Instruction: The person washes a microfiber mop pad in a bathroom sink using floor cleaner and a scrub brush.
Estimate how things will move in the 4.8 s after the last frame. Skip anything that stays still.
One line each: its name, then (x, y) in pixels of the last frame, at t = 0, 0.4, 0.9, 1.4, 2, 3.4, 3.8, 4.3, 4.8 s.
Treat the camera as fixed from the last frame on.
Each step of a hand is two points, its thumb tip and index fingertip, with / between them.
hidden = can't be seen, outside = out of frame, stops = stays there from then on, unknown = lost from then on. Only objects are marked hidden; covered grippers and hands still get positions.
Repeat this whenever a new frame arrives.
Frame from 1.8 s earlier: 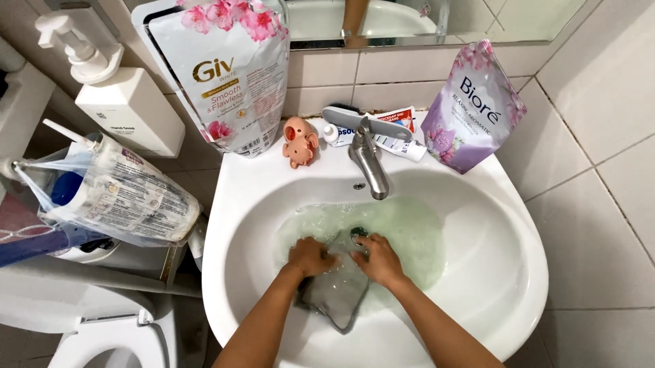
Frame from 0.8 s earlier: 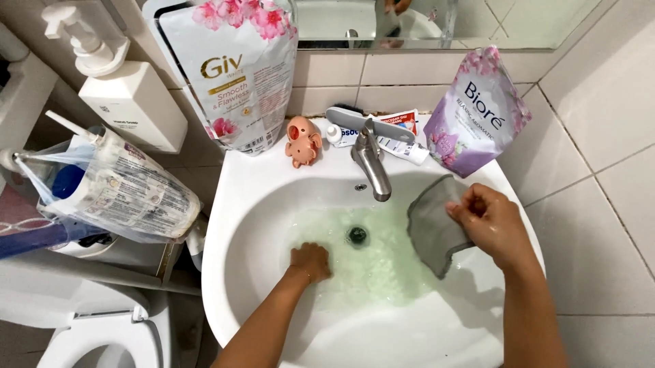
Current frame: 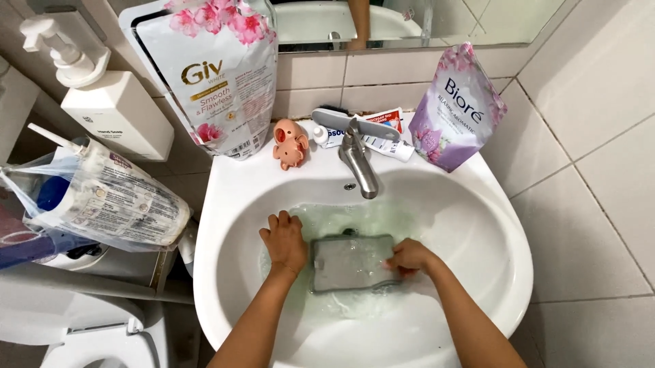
gray microfiber mop pad: (353, 263) (408, 222) (359, 248) (347, 252) (346, 246) (322, 243) (332, 232) (285, 222) (362, 231)
left hand: (290, 245)/(297, 235) (346, 219)/(342, 225) (359, 232)/(374, 231) (331, 209)/(336, 220) (316, 214)/(346, 200) (326, 215)/(335, 226) (307, 208)/(331, 206) (291, 193)/(282, 194) (349, 218)/(356, 218)
right hand: (382, 263)/(397, 265) (412, 223)/(410, 217) (367, 251)/(384, 229) (332, 257)/(325, 255) (339, 253)/(333, 260) (370, 152)/(372, 147) (365, 146)/(366, 141) (366, 204)/(366, 207) (360, 235)/(385, 207)

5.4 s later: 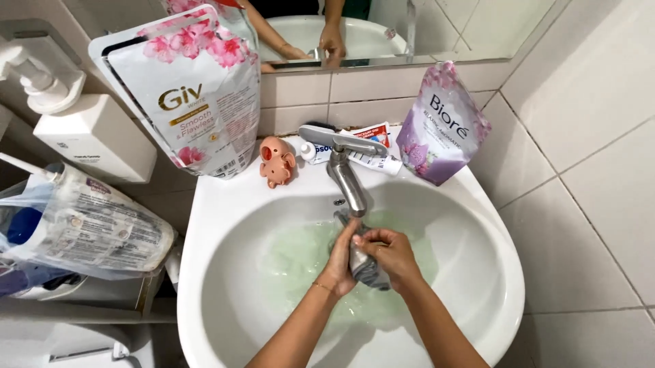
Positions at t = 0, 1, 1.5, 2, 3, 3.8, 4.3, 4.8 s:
gray microfiber mop pad: (362, 258) (345, 266) (351, 255) (345, 265) (354, 249) (311, 261) (331, 264) (324, 272)
left hand: (348, 220)/(371, 228) (310, 276)/(291, 258) (279, 259)/(282, 254) (292, 263)/(286, 265) (291, 247)/(285, 249) (259, 239)/(250, 239) (304, 253)/(294, 253) (296, 259)/(284, 257)
right hand: (358, 241)/(362, 241) (376, 251)/(399, 230) (408, 241)/(413, 233) (397, 249)/(410, 237) (410, 220)/(421, 223) (393, 202)/(395, 198) (340, 160)/(356, 155) (363, 269)/(385, 264)

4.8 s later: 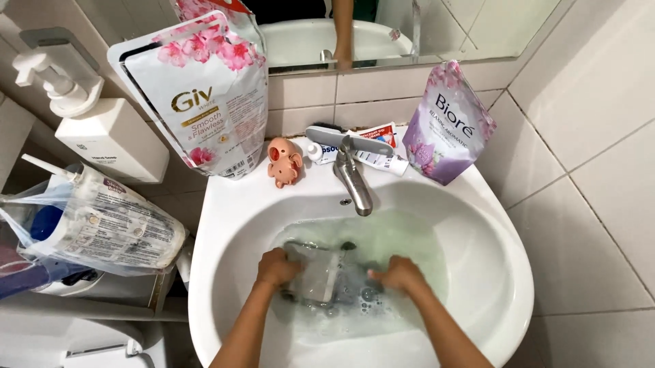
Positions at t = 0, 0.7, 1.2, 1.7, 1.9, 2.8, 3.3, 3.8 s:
gray microfiber mop pad: (330, 278) (338, 271) (348, 263) (337, 254) (330, 255) (348, 267) (343, 252) (356, 269)
left hand: (301, 265)/(290, 263) (335, 262)/(313, 258) (349, 244)/(344, 240) (291, 236)/(343, 236) (290, 222)/(346, 199) (350, 278)/(352, 268) (291, 217)/(372, 193) (384, 234)/(349, 233)
right hand: (369, 276)/(392, 271) (340, 274)/(357, 266) (335, 266)/(334, 259) (349, 237)/(309, 232) (341, 254)/(309, 243) (306, 287)/(316, 286) unknown

